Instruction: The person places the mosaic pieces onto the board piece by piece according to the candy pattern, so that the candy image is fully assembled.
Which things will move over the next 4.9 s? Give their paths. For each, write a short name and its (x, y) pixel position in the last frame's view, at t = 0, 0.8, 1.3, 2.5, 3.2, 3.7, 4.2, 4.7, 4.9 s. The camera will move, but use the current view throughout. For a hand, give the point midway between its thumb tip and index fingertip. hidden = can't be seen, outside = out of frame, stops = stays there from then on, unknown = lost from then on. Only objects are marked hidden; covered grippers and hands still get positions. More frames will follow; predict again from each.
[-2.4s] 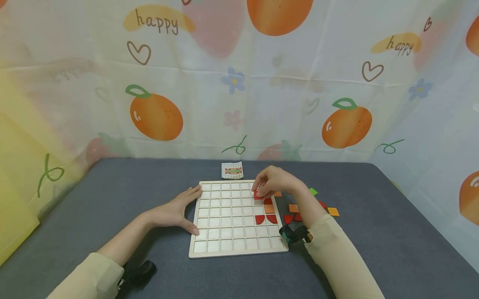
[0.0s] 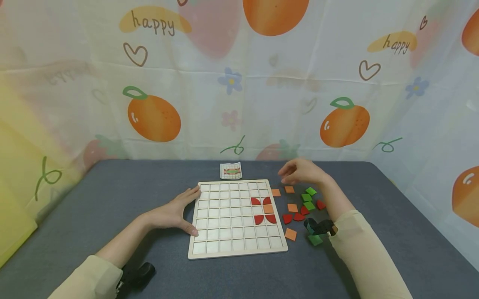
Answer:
light green square tile: (311, 191) (311, 191) (310, 191) (314, 191) (303, 184) (281, 185) (260, 198) (258, 207) (258, 208)
right hand: (276, 178) (303, 186) (304, 190) (309, 189) (295, 182) (274, 183) (253, 194) (251, 203) (251, 204)

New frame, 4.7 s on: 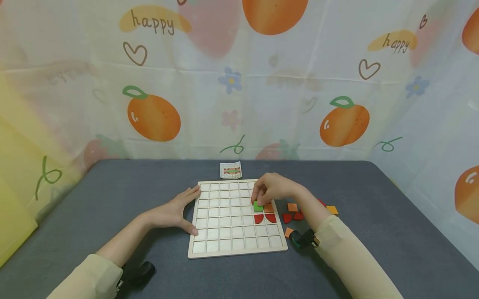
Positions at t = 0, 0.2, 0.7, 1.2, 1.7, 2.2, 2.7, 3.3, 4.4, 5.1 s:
light green square tile: (306, 197) (306, 197) (306, 197) (306, 197) (306, 197) (306, 197) (306, 197) (307, 197) (310, 192) (297, 183)
right hand: (251, 202) (251, 204) (251, 206) (250, 204) (261, 192) (284, 188) (299, 191) (302, 195) (304, 192) (291, 183)

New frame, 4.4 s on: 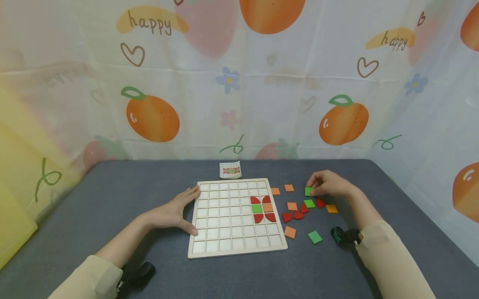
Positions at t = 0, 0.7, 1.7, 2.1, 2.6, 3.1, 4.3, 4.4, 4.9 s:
light green square tile: (309, 191) (297, 183) (253, 188) (243, 193) (246, 205) (246, 208) stops
right hand: (303, 191) (291, 182) (247, 185) (239, 190) (240, 200) (241, 205) (240, 205) (239, 202) (247, 191)

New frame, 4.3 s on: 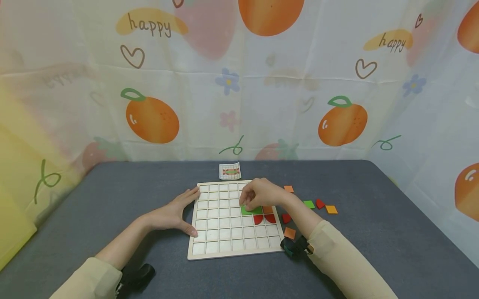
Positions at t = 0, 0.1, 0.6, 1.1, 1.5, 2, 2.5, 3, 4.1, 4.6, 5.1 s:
light green square tile: (309, 204) (309, 204) (309, 204) (309, 204) (309, 204) (309, 204) (309, 204) (309, 204) (300, 192) (275, 194) (250, 198)
right hand: (239, 206) (238, 204) (247, 192) (267, 186) (286, 192) (300, 200) (306, 204) (305, 204) (294, 190) (268, 191) (244, 194)

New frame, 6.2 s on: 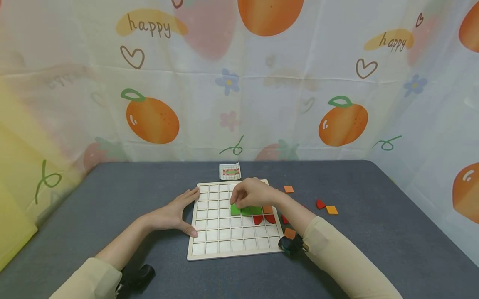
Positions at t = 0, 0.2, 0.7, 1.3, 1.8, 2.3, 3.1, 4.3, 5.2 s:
darker green square tile: (314, 238) (314, 238) (314, 238) (314, 238) (314, 238) (314, 238) (314, 238) (314, 238) (296, 227)
right hand: (230, 206) (230, 207) (230, 208) (232, 201) (248, 188) (273, 190) (304, 227) (311, 238) (288, 227)

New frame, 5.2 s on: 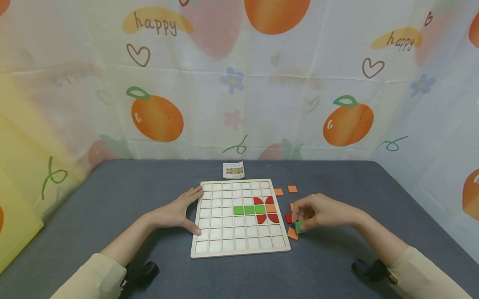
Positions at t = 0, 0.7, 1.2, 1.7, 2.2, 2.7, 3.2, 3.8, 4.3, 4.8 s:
darker green square tile: (299, 227) (259, 211) (243, 205) (231, 198) (228, 205) (228, 210) stops
right hand: (292, 227) (253, 209) (238, 202) (227, 195) (222, 201) (222, 206) (222, 209) (223, 204) (236, 189) (261, 177)

